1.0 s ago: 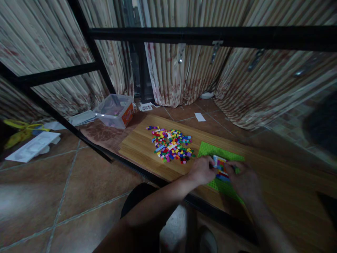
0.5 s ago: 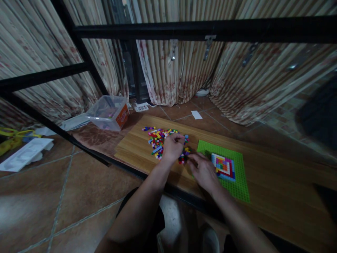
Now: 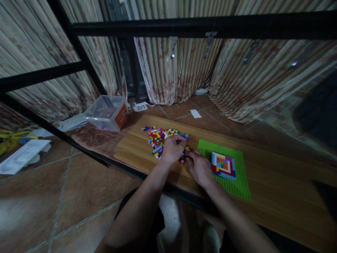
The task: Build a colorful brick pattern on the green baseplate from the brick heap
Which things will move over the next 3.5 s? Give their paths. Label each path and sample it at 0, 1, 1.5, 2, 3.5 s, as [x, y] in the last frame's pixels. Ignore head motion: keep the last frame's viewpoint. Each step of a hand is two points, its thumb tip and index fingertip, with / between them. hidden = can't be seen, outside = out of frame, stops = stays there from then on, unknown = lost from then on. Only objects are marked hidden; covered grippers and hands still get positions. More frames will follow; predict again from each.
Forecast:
small dark brown brick: [179, 142] [217, 156] [223, 161] [212, 159] hidden
small dark brick: [186, 157] [218, 160] [224, 168] [217, 172] [220, 171]
left hand: [184, 142]/[187, 142] [222, 162]/[218, 158] [225, 167]/[224, 164] [212, 160]/[215, 160] [215, 169]/[213, 165]
right hand: [188, 158]/[183, 156] [221, 161]/[214, 161] [225, 168]/[222, 167] [221, 172]/[218, 172] [224, 169]/[222, 171]

